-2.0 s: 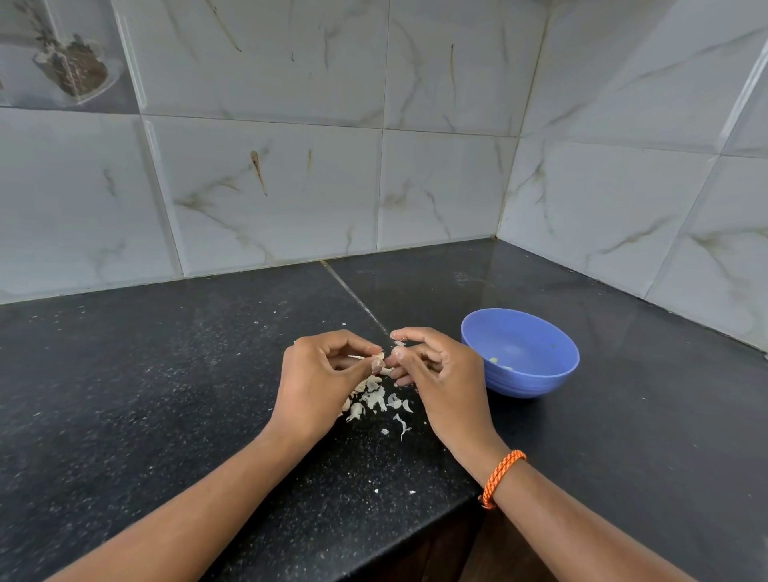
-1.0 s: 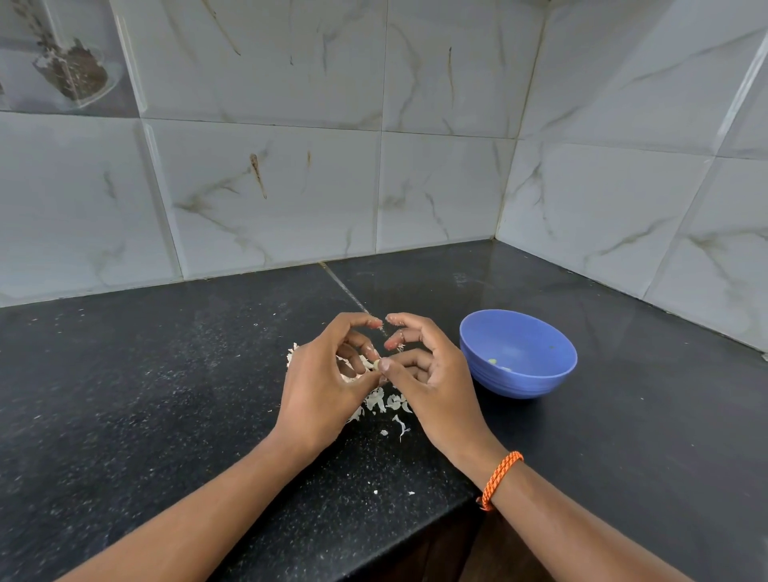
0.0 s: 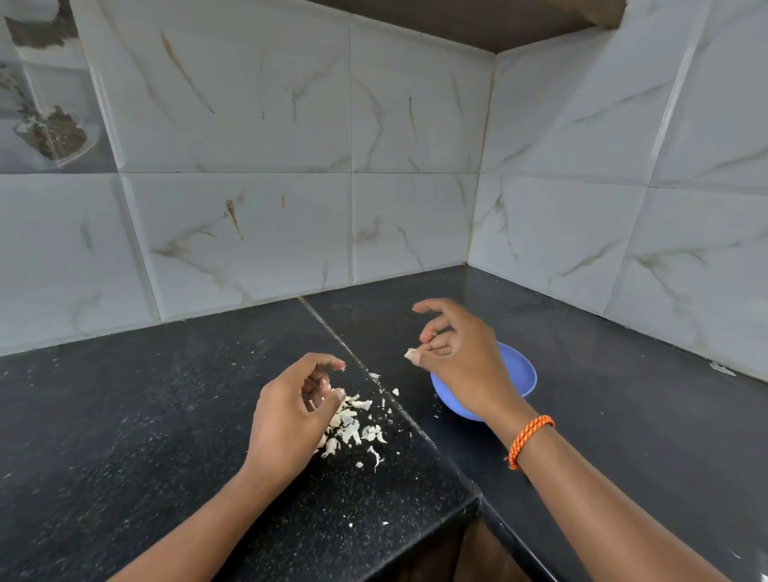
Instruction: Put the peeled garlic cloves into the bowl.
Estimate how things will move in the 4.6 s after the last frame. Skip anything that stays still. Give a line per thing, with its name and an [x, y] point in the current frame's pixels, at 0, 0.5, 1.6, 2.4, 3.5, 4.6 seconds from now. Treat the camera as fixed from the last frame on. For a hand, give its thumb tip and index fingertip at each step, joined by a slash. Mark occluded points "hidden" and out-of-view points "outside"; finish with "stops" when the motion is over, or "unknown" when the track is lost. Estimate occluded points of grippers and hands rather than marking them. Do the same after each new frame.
small garlic clove: [410, 354] [359, 406] [358, 381] hidden [479, 393] [479, 393]
left hand: [340, 391]/[344, 371] [359, 409]/[358, 375] [342, 382]/[334, 351] [328, 375]/[331, 385] [324, 396]/[337, 380] [345, 388]/[343, 392]
right hand: [414, 353]/[417, 313] [366, 403]/[359, 358] [366, 379]/[367, 328] [407, 329]/[415, 347] [356, 386]/[352, 394] [353, 388]/[348, 365]

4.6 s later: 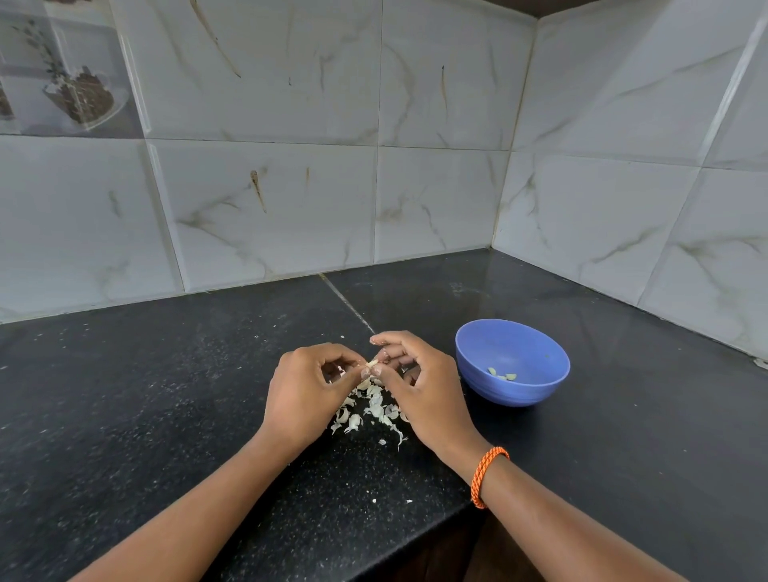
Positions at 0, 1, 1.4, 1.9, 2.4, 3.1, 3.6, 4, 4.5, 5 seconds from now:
left hand: [370, 365]/[368, 369] [358, 350]/[355, 377] [351, 339]/[339, 382] [360, 359]/[366, 358] [371, 368]/[365, 373] [367, 366]/[367, 368] [363, 364]/[359, 363] [355, 371]/[349, 363] [370, 372]/[376, 365] [378, 371]/[376, 375]
right hand: [378, 366]/[374, 342] [382, 358]/[374, 354] [380, 358]/[375, 359] [384, 371]/[380, 367] [382, 366]/[375, 356] [380, 366]/[376, 360] [392, 355]/[389, 359] [405, 361]/[405, 371] [390, 366]/[385, 370] [386, 369]/[381, 372]

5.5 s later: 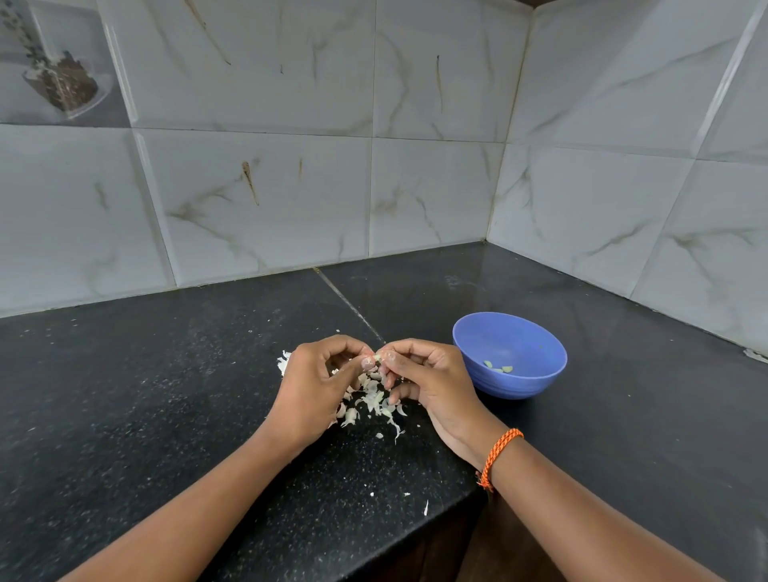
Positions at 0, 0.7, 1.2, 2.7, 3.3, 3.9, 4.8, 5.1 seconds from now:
left hand: [369, 357]/[374, 362] [360, 347]/[369, 360] [362, 348]/[370, 368] [361, 354]/[356, 333] [360, 355]/[360, 334] [366, 364]/[353, 326] [362, 365]/[362, 351] [360, 366]/[362, 353]
right hand: [386, 358]/[376, 360] [383, 355]/[373, 357] [377, 360]/[377, 332] [385, 356]/[384, 319] [389, 355]/[384, 330] [386, 357]/[385, 333] [382, 348]/[392, 364] [390, 343]/[392, 365]

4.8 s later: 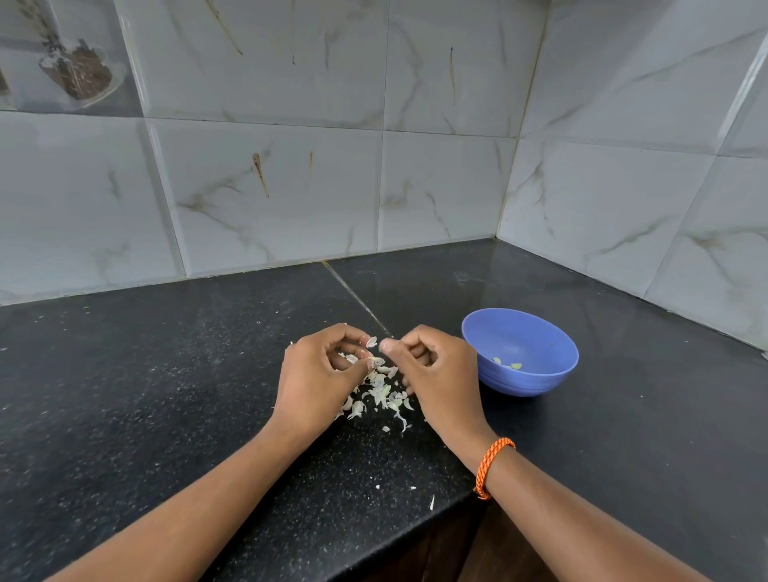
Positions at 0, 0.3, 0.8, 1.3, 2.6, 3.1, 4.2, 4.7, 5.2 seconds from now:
slender garlic clove: [371, 359] [371, 359] [372, 359] [375, 354] [380, 351] [379, 353] [375, 350] [375, 350] [462, 306]
left hand: [369, 358]/[370, 344] [368, 359]/[370, 346] [371, 360]/[371, 349] [368, 352]/[362, 328] [360, 343]/[366, 339] [377, 347]/[378, 352] [373, 352]/[370, 352] [360, 342]/[375, 349] [361, 348]/[377, 333]
right hand: [390, 341]/[400, 357] [398, 336]/[399, 358] [389, 346]/[380, 331] [389, 348]/[392, 321] [394, 347]/[392, 322] [382, 348]/[395, 318] [390, 361]/[382, 324] [389, 349]/[385, 320] [482, 306]/[460, 280]

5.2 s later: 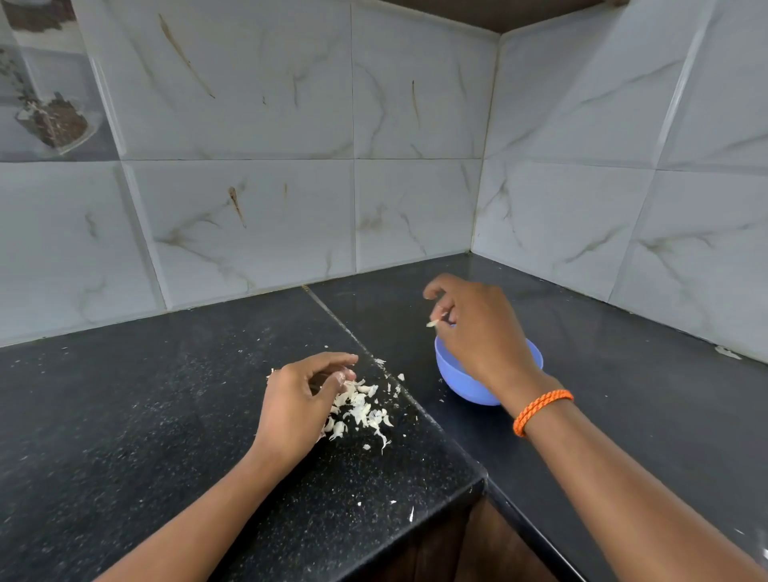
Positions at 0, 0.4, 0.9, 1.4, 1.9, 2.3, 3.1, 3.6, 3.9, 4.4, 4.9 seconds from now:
slender garlic clove: [433, 323] [483, 374] stops
left hand: [339, 370]/[353, 355] [337, 370]/[348, 357] [333, 379]/[339, 379] [335, 378]/[343, 380] [337, 376]/[347, 372] [340, 376]/[348, 374] [340, 378]/[350, 380] [346, 374]/[346, 375] [356, 375]/[355, 356] [347, 366]/[353, 365] [357, 375]/[354, 368]
right hand: [450, 322]/[428, 299] [472, 325]/[449, 312] [367, 381]/[359, 375] [363, 386]/[360, 380] [374, 370]/[366, 365] [376, 366]/[363, 359] [391, 371]/[378, 374] [388, 382]/[378, 386] [369, 370]/[369, 377] [370, 374]/[365, 380] [371, 363]/[358, 358]

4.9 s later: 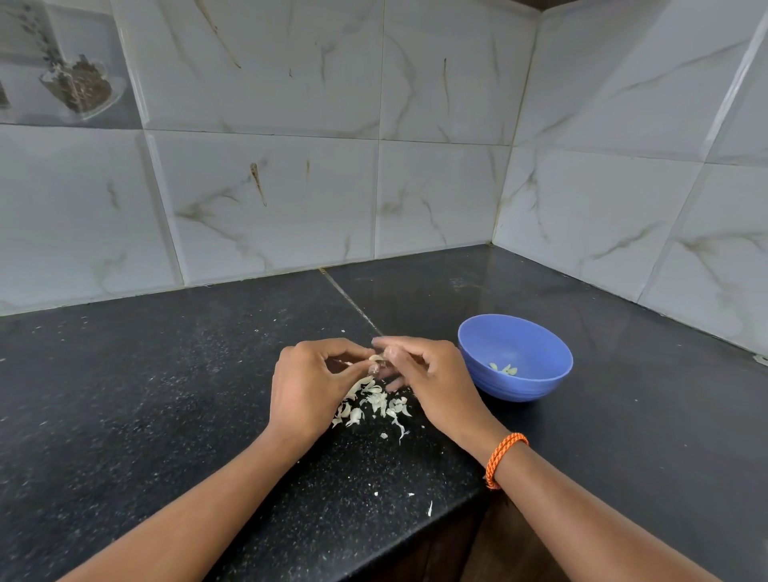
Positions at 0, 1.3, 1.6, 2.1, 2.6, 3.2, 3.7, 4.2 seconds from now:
left hand: [377, 362]/[375, 354] [355, 348]/[365, 340] [357, 351]/[368, 342] [385, 380]/[377, 364] [376, 364]/[376, 361] [372, 357]/[375, 358] [372, 349]/[374, 346] [375, 356]/[379, 348]
right hand: [392, 351]/[378, 344] [412, 345]/[398, 354] [409, 354]/[391, 361] [389, 363]/[379, 360] [389, 365]/[383, 342] [393, 356]/[387, 354] [389, 357]/[385, 351] [388, 355]/[392, 343]

